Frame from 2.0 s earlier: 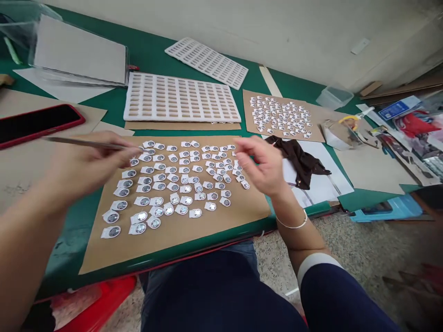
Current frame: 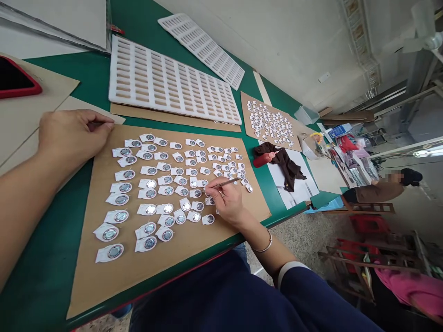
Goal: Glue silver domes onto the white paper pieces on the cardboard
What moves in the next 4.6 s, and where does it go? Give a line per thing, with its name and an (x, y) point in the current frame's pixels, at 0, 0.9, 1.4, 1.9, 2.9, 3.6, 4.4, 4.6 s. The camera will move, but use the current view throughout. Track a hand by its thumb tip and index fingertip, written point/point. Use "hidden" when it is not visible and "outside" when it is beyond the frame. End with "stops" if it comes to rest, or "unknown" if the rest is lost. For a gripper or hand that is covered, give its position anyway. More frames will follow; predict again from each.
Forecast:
metal tweezers: (221, 184) (224, 180) (216, 174) (213, 174) (204, 182) (201, 185) (203, 169) (201, 170)
right hand: (209, 188)/(209, 190) (211, 183)/(212, 186) (203, 176)/(204, 178) (202, 177)/(203, 179) (190, 185)/(191, 188) (189, 186)/(189, 192) (187, 174)/(189, 176) (187, 175)/(188, 177)

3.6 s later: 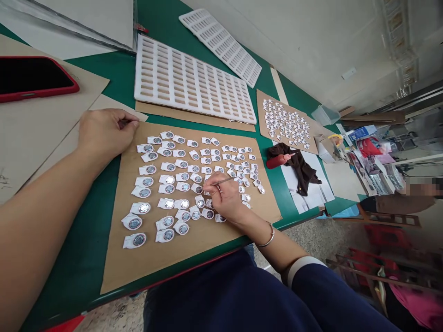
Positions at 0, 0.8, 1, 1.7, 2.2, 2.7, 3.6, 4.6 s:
metal tweezers: (218, 184) (219, 168) (218, 169) (215, 159) (210, 160) (213, 158) (200, 151) (204, 167)
right hand: (206, 185)/(206, 190) (205, 173)/(206, 174) (205, 173)/(205, 176) (202, 163)/(203, 165) (200, 162)/(200, 165) (201, 161)/(202, 164) (186, 157)/(187, 159) (189, 171)/(190, 174)

